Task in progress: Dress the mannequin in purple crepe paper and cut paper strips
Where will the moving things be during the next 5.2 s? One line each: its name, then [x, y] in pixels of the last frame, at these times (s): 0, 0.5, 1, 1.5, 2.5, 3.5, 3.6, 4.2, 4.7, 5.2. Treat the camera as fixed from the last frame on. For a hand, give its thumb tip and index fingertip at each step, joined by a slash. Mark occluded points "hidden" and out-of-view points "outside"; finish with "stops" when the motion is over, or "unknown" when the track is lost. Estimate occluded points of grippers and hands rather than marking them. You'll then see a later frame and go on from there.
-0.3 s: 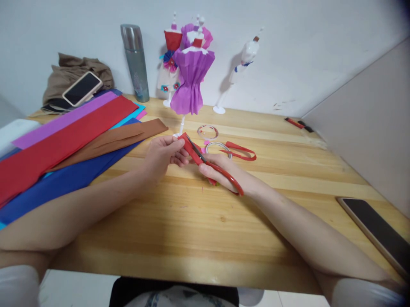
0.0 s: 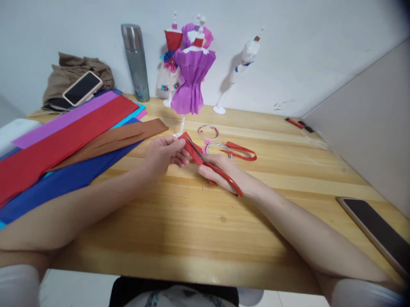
red crepe paper strip: [190, 148] [191, 149] [191, 151] [192, 151] [192, 151] [195, 159] [195, 158] [193, 160] [188, 162] [165, 173]
left hand: [189, 140]/[186, 152] [188, 140]/[187, 152] [187, 140]/[187, 152] [186, 141]/[187, 152] [189, 142]/[187, 153] [195, 148]/[189, 158] [193, 145]/[188, 156] [191, 142]/[185, 149] [187, 138]/[182, 146] [189, 155]/[185, 160]
right hand: [191, 169]/[197, 175] [187, 171]/[195, 173] [186, 170]/[196, 174] [187, 169]/[202, 174] [191, 166]/[204, 175] [190, 165]/[202, 174] [191, 162]/[203, 173] [185, 174]/[194, 175] [189, 170]/[198, 179] [219, 162]/[186, 183]

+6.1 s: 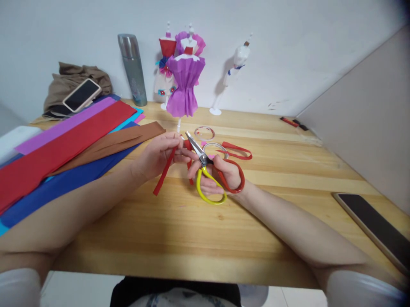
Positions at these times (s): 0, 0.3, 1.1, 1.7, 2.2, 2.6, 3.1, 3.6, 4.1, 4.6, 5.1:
red and yellow handled scissors: [208, 166] [220, 154] [224, 145] [210, 156] [211, 156] [211, 155] [207, 160] [207, 154] [210, 153] [206, 156] [204, 161]
red crepe paper strip: [166, 170] [168, 170] [182, 167] [188, 161] [195, 159] [195, 161] [187, 150] [178, 137] [183, 142] [175, 133] [171, 126]
red crepe paper strip: [190, 163] [191, 164] [209, 142] [198, 143] stops
left hand: [186, 142]/[180, 148] [184, 144]/[184, 148] [182, 138]/[179, 142] [187, 140]/[181, 150] [192, 143]/[183, 156] [203, 164]/[193, 169] [198, 153]/[188, 162] [190, 146]/[185, 147] [198, 158]/[191, 157] [191, 148]/[187, 148] [184, 137]/[179, 140]
right hand: [211, 153]/[184, 175] [220, 148]/[200, 158] [213, 153]/[222, 154] [191, 162]/[195, 157] [188, 158]/[199, 158] [189, 157]/[198, 158] [186, 164]/[195, 164] [188, 156]/[194, 155] [188, 159]/[192, 148] [194, 156]/[192, 162] [189, 165]/[184, 165]

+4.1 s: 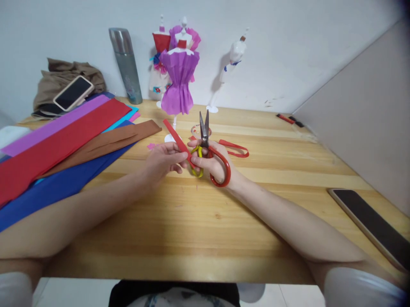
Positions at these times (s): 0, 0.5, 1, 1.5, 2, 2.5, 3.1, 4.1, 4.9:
red and yellow handled scissors: [206, 152] [202, 155] [200, 160] [200, 161] stops
red crepe paper strip: [179, 141] [170, 131] [165, 125] [165, 126] [165, 126] [164, 127] [164, 128] [169, 133] [172, 136]
left hand: [194, 157]/[187, 156] [186, 147]/[183, 147] [180, 135]/[174, 139] [181, 136]/[175, 140] [180, 137]/[173, 141] [179, 138]/[173, 140] [179, 138]/[172, 139] [183, 145]/[177, 146] [183, 143]/[177, 146]
right hand: [184, 159]/[188, 146] [189, 155]/[188, 161] [185, 164]/[180, 164] [182, 165]/[185, 170] [181, 165]/[188, 172] [180, 165]/[192, 173] [180, 166]/[195, 172] [178, 166]/[190, 172] [181, 166]/[191, 172]

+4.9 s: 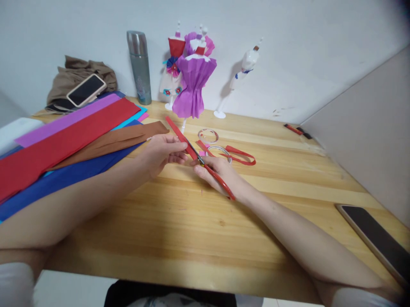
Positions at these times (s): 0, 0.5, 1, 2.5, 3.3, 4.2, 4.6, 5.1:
red crepe paper strip: [181, 138] [180, 135] [181, 136] [185, 142] [186, 144] [186, 145] stops
left hand: [193, 146]/[186, 148] [192, 143]/[183, 147] [192, 143]/[184, 147] [195, 153]/[189, 156] [196, 157]/[189, 160] [197, 160]/[193, 162] [200, 161]/[192, 163] [202, 158]/[193, 163]
right hand: [188, 168]/[197, 175] [189, 168]/[201, 176] [187, 168]/[199, 177] [185, 165]/[192, 177] [183, 168]/[194, 178] [184, 171]/[193, 178] [184, 169]/[187, 178] [185, 168]/[189, 178]

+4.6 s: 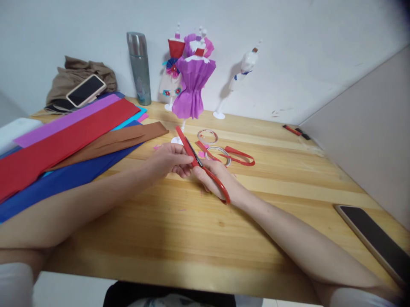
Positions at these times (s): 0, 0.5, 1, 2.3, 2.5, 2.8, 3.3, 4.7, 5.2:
red and yellow handled scissors: [204, 169] [204, 169] [205, 169] [204, 167] [205, 164] [206, 165] hidden [194, 185] [194, 185]
red crepe paper strip: [186, 147] [188, 148] [187, 148] [186, 144] [182, 139] [183, 141] [176, 140] [186, 102] [189, 99]
left hand: [200, 162]/[191, 163] [201, 158]/[192, 164] [193, 150]/[186, 154] [192, 146]/[184, 151] [187, 137]/[179, 141] [182, 136]/[179, 139] [179, 133]/[174, 137] [170, 104]/[167, 118] [185, 101]/[171, 108]
right hand: [183, 170]/[187, 179] [184, 168]/[189, 178] [185, 168]/[200, 179] [187, 165]/[198, 178] [194, 155]/[194, 174] [198, 151]/[191, 172] unknown

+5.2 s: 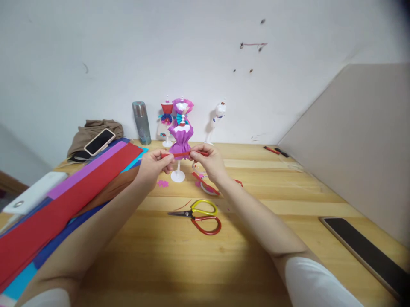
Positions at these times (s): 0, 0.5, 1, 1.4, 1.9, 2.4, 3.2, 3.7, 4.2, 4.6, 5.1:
red crepe paper strip: [182, 155] [182, 146] [183, 150] [185, 177] [182, 209] stops
left hand: [180, 155]/[170, 159] [171, 146]/[170, 148] [171, 150]/[171, 154] [177, 164]/[178, 165] [188, 181]/[187, 188] [189, 183]/[188, 189] [187, 185]/[183, 192] [190, 183]/[187, 188] [196, 182]/[193, 189] [191, 191]/[183, 200] [187, 190]/[179, 198]
right hand: [188, 152]/[191, 153] [189, 144]/[194, 145] [192, 148]/[195, 150] [189, 176]/[192, 178] [187, 178]/[186, 177] [189, 180]/[195, 184] [187, 183]/[195, 188] [188, 179]/[191, 179] [201, 167]/[207, 177] [214, 178]/[220, 182] [209, 172]/[211, 178]

